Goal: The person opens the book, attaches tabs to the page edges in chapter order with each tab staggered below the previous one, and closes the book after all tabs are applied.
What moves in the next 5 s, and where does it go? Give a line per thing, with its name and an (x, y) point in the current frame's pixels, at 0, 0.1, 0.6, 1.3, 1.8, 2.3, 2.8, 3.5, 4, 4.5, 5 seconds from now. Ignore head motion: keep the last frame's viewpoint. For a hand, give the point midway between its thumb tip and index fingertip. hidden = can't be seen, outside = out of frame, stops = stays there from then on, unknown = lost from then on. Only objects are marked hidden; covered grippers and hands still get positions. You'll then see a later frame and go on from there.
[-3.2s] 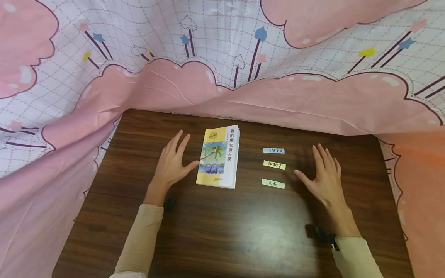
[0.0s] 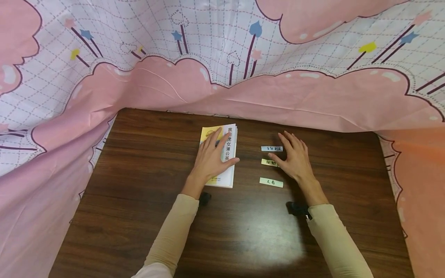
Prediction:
paperback book with yellow cover: (216, 156) (216, 156) (216, 156) (216, 156) (216, 156) (216, 155) (217, 155) (216, 154) (213, 154) (210, 154) (203, 153)
left hand: (237, 145) (237, 145) (239, 146) (240, 149) (238, 150) (238, 149) (233, 145) (225, 143) (209, 141) (200, 142) (186, 143)

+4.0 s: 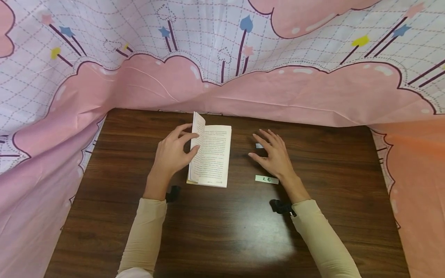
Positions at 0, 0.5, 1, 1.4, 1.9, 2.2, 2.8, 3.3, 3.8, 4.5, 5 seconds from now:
paperback book with yellow cover: (207, 154) (204, 153) (197, 153) stops
left hand: (202, 141) (193, 141) (179, 143) (179, 146) (182, 149) (183, 149) (184, 151) (184, 152) (188, 155) (190, 159) (191, 160)
right hand: (254, 145) (235, 147) (225, 149) (217, 151) (210, 155) (208, 155) (200, 158) (197, 158) (197, 159) (195, 154) (197, 148)

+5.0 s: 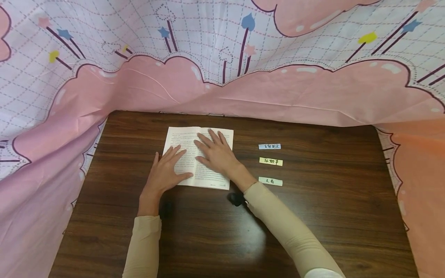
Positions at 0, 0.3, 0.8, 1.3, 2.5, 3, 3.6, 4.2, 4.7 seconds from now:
right hand: (199, 149) (198, 145) (198, 142) (197, 142) (198, 141) (205, 139) unknown

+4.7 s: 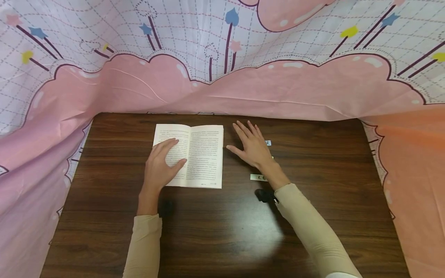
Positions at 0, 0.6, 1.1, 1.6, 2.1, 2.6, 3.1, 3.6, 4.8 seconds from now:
blue sticky tab: (261, 143) (261, 143) (261, 143) (260, 143) (260, 144) (260, 143) (260, 143) (261, 143) (251, 142)
left hand: (186, 150) (192, 149) (193, 149) (192, 149) (192, 148) (198, 147) (200, 147) (201, 148) (211, 145)
right hand: (234, 135) (247, 136) (258, 139) (264, 143) (264, 145) (265, 145) (264, 143) (266, 145) (256, 142)

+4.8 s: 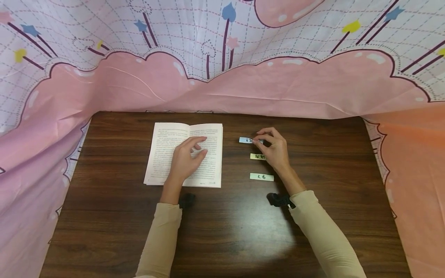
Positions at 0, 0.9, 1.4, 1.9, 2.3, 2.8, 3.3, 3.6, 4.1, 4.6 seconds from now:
blue sticky tab: (251, 141) (231, 144) (226, 146) (226, 144) (226, 140) (226, 136) (226, 131) stops
left hand: (210, 144) (220, 143) (221, 145) (221, 143) (219, 137) (221, 137) (221, 134) (221, 134) (221, 138) (222, 141)
right hand: (256, 141) (237, 144) (232, 146) (231, 144) (230, 139) (231, 134) stops

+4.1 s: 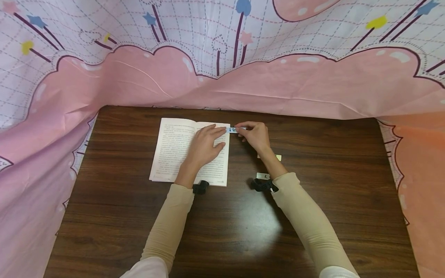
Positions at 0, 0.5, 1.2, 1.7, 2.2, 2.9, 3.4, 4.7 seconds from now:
left hand: (229, 136) (230, 139) (231, 138) (230, 138) (231, 138) (232, 139) (232, 139) (231, 147)
right hand: (239, 127) (239, 129) (240, 129) (240, 128) (240, 128) (241, 128) (243, 129) (255, 134)

